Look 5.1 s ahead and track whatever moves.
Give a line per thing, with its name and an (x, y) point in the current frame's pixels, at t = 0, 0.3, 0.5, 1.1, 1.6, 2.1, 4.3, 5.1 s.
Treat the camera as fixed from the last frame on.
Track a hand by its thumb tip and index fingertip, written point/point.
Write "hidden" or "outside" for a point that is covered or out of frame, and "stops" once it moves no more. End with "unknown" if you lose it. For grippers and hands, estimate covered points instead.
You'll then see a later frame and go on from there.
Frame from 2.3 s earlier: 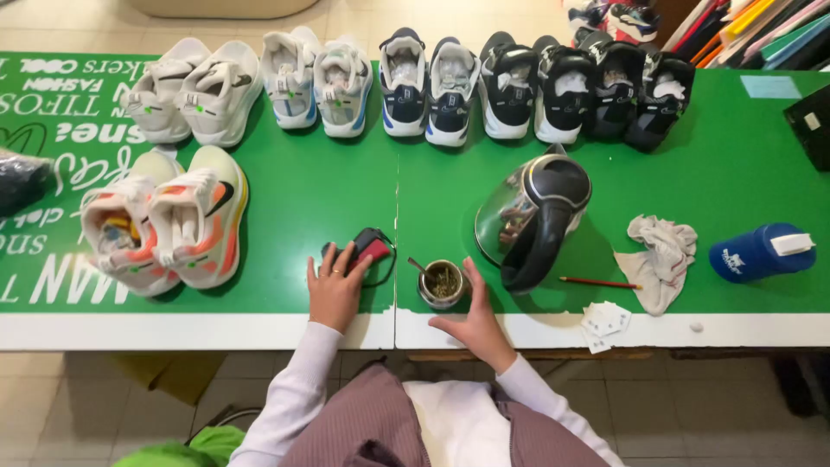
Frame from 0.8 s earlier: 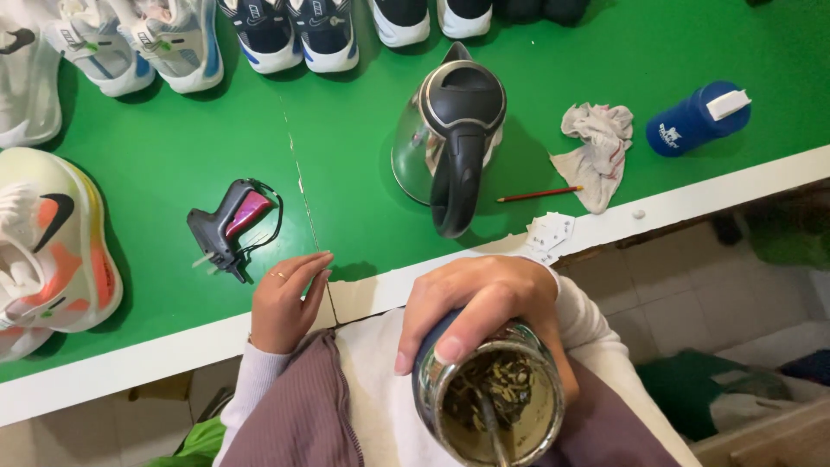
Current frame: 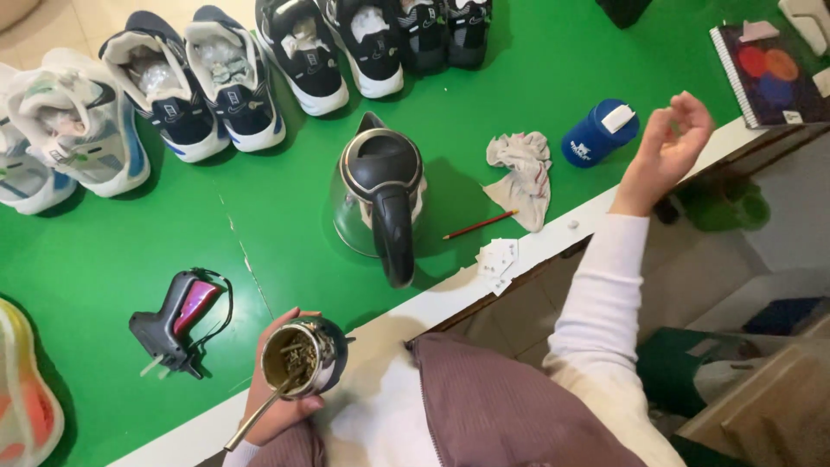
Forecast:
mate cup with metal straw: (305, 357) (307, 354) (313, 349) (329, 339) (325, 344) (324, 341) (264, 327) (247, 347)
blue sugar dispenser with white spout: (599, 134) (600, 137) (607, 129) (455, 159) (418, 176) (420, 170) (652, 98) (652, 98)
steel electric kettle: (379, 195) (379, 195) (379, 195) (379, 195) (379, 195) (379, 195) (379, 195) (361, 193)
left hand: (323, 408)/(295, 310) (329, 403)/(297, 312) (328, 395)/(295, 310) (358, 383)/(305, 302) (354, 386)/(301, 305) (352, 383)/(297, 303) (298, 361)/(239, 303) (283, 366)/(213, 328)
right hand: (658, 113)/(682, 97) (587, 144)/(642, 105) (593, 132)/(644, 99) (394, 189)/(401, 228) (346, 224)/(325, 287) (346, 238)/(327, 279) (580, 76)/(591, 67) (377, 200)/(399, 192)

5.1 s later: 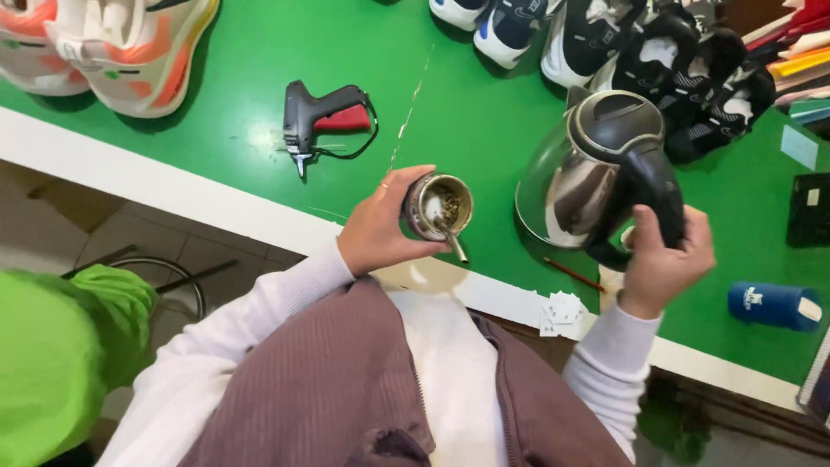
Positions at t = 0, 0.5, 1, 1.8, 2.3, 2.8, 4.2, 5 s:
mate cup with metal straw: (438, 208) (437, 206) (439, 208) (439, 208) (442, 206) (426, 207) (461, 219) (486, 229)
steel electric kettle: (597, 175) (582, 224) (524, 244) (547, 242) (698, 233) outside outside outside
left hand: (445, 247)/(430, 167) (442, 249)/(426, 169) (443, 250)/(429, 173) (444, 253)/(428, 170) (447, 250)/(436, 169) (424, 251)/(422, 166) (458, 266)/(463, 176) (481, 280)/(494, 187)
right hand: (645, 201)/(664, 212) (693, 247)/(725, 195) (624, 256)/(647, 194) (660, 264)/(681, 207) (739, 310)/(726, 276) outside (792, 315)/(813, 319) (498, 298)/(516, 264)

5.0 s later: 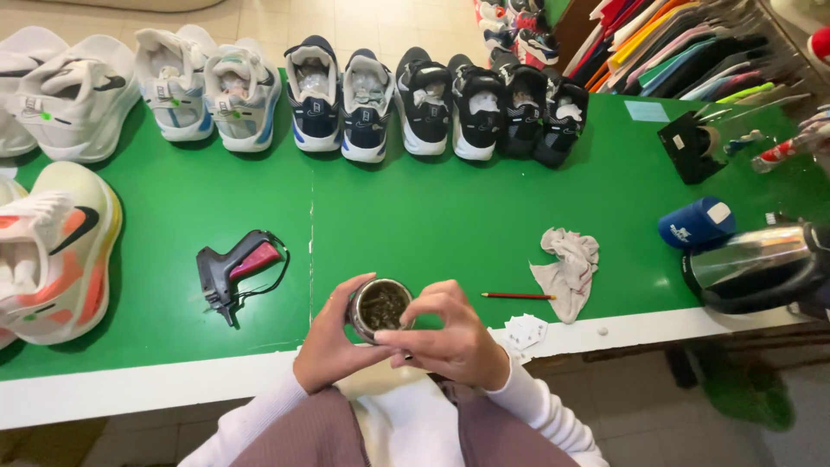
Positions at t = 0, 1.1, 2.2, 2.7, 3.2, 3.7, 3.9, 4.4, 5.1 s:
mate cup with metal straw: (380, 310) (451, 354) (444, 342) (444, 333) (445, 334) (445, 335) (445, 334) (440, 320) (445, 321)
left hand: (396, 353)/(371, 276) (316, 305)/(327, 299) (314, 301)/(321, 305) stops
right hand: (391, 363)/(385, 331) (531, 310)/(448, 305) (541, 331)/(456, 306) (529, 313)/(455, 293) (530, 318)/(457, 294) (536, 330)/(464, 302) (533, 330)/(462, 303) (513, 315)/(453, 289) (495, 337)/(479, 298)

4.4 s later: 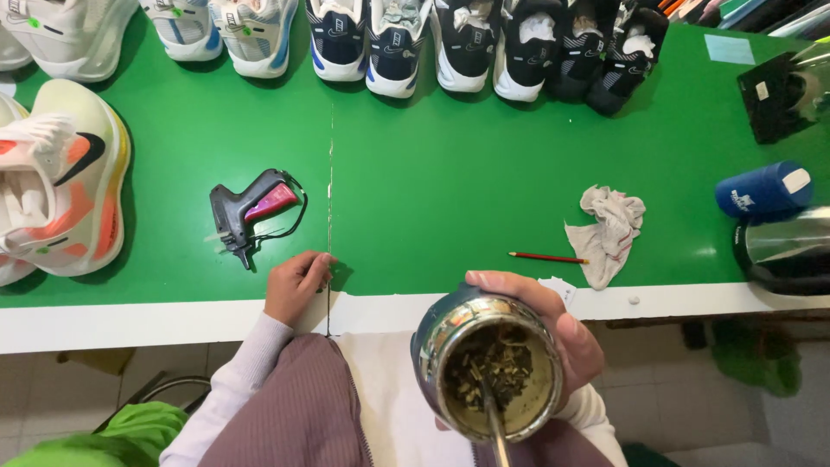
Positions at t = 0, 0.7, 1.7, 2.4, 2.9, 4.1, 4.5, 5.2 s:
mate cup with metal straw: (488, 365) (495, 362) (516, 387) (747, 220) (725, 233) (712, 237) stops
pile of white paper tags: (558, 289) (558, 289) (558, 289) (558, 289) (558, 289) (548, 302) (481, 263) (452, 237)
white paper tag: hidden hidden hidden hidden hidden hidden (491, 292) (481, 268)
left hand: (326, 259)/(333, 261) (326, 258)/(334, 261) (327, 259)/(333, 262) (329, 263)/(336, 267) (328, 263)/(335, 266) (526, 339)/(554, 320) (473, 298)/(495, 275) (419, 251)/(424, 214)
right hand: (566, 324)/(493, 286) (538, 346)/(526, 302) (605, 374)/(567, 335) (704, 224)/(785, 219) (694, 229)/(754, 236) (623, 312)/(628, 298) (624, 298)/(630, 288) (484, 289)/(482, 279)

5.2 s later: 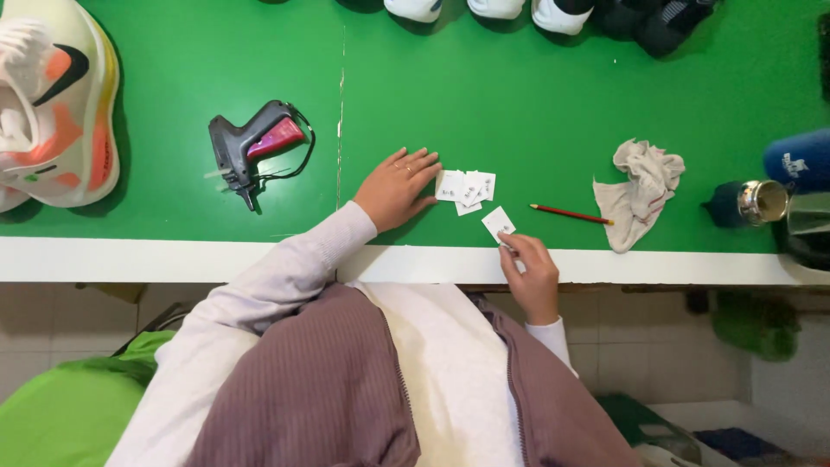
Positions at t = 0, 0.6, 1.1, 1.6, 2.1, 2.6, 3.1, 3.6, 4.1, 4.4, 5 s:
pile of white paper tags: (472, 189) (465, 184) (470, 191) (456, 198) (449, 192) stops
white paper tag: (449, 185) (421, 156) stops
left hand: (435, 202)/(443, 163) (424, 189)/(433, 150) (453, 246)/(462, 202) (442, 234)/(443, 194) (450, 246)/(449, 196) (455, 255)/(453, 200) (455, 259)/(452, 202) stops
right hand: (501, 246)/(500, 235) (499, 226)/(506, 216) (476, 212)/(477, 202) (502, 182)/(507, 173) (457, 196)/(459, 191) (453, 184)/(454, 180) stops

